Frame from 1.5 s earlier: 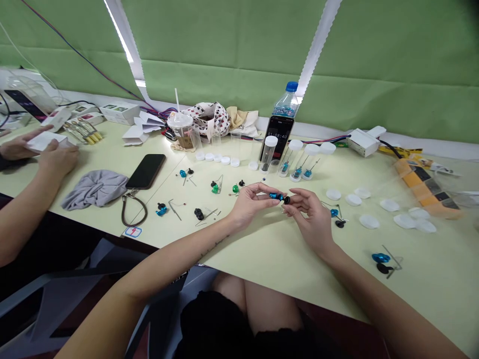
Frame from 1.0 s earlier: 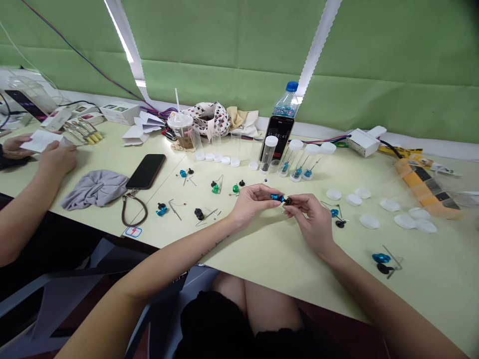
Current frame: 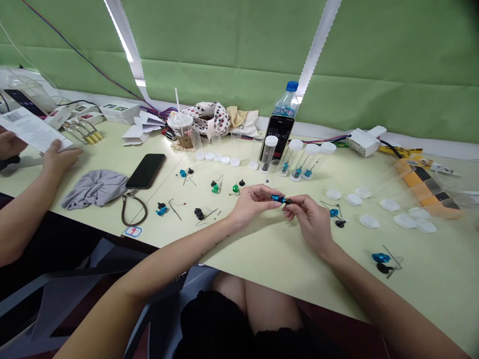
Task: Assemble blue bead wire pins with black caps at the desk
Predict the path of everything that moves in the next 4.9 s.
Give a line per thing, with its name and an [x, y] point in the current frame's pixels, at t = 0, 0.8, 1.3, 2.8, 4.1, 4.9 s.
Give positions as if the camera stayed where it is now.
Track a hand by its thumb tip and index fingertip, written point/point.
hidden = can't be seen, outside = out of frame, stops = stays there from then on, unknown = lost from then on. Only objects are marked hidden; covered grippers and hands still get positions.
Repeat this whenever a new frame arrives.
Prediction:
blue metal piece with black cap: [281, 199] [280, 198] [281, 204] [286, 205] stops
left hand: [283, 207]/[280, 197] [281, 204]/[279, 194] [279, 198]/[280, 199] [281, 198]/[280, 205] [282, 200]/[282, 207] [279, 198]/[278, 205]

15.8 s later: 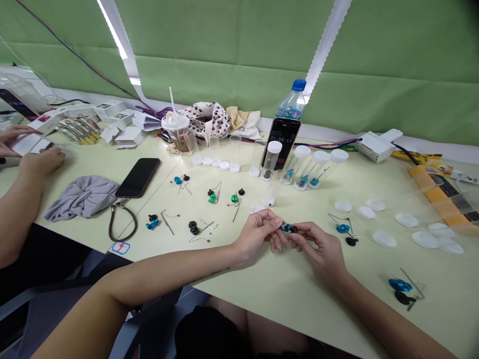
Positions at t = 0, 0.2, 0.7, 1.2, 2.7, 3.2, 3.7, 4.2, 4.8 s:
right hand: [293, 236]/[291, 232] [294, 235]/[291, 234] [294, 235]/[292, 222] [294, 235]/[291, 229] [296, 234]/[291, 235] [292, 237]/[292, 225] [293, 236]/[291, 231] [298, 234]/[291, 239] [294, 236]/[292, 231]

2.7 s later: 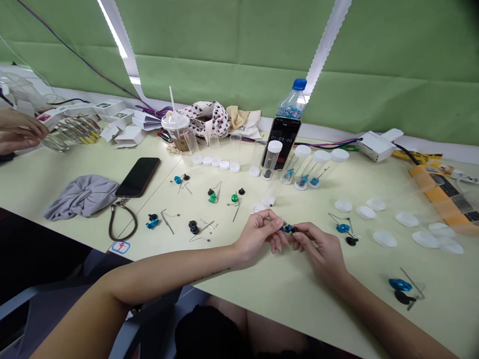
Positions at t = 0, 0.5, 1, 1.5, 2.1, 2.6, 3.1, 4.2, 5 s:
right hand: [296, 234]/[291, 234] [292, 236]/[292, 225] [293, 235]/[291, 231] [298, 233]/[291, 238] [294, 236]/[292, 231] [295, 235]/[292, 226] [293, 236]/[292, 229] [294, 236]/[293, 230] [292, 236]/[295, 223]

